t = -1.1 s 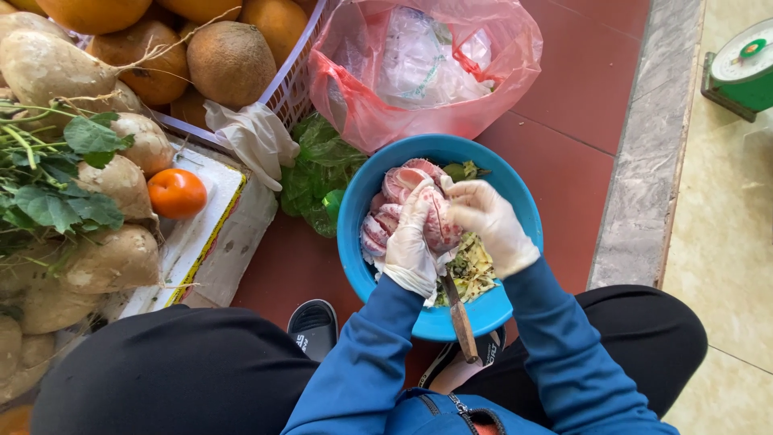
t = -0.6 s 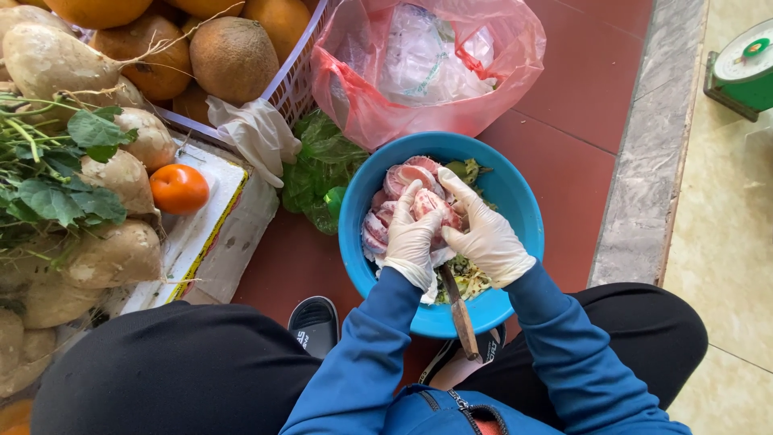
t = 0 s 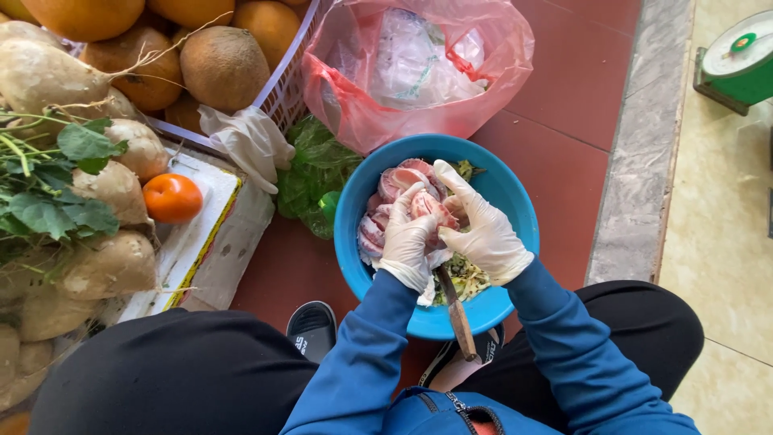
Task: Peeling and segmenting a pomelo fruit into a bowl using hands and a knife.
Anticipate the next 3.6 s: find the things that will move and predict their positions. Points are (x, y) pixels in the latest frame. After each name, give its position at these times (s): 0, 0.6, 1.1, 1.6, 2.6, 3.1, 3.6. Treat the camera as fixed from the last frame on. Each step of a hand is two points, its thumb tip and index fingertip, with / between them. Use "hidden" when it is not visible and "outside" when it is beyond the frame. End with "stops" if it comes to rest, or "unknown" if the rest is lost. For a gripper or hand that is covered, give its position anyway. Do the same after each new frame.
peeled pink pomelo chunk: (429, 210) (437, 215) (446, 233) (391, 236) hidden hidden hidden
pink pomelo segment: hidden hidden (467, 234) (476, 206) hidden hidden hidden
left hand: (438, 215)/(415, 184) (444, 226)/(430, 182) (446, 234)/(435, 203) (402, 231)/(390, 210) (325, 189)/(365, 164) (345, 191)/(374, 174) (356, 197)/(366, 190)
right hand: (436, 230)/(439, 163) (454, 225)/(451, 149) (456, 222)/(453, 202) (470, 197)/(472, 185) (402, 242)/(408, 213) (486, 246)/(490, 237) (456, 317)/(454, 276)

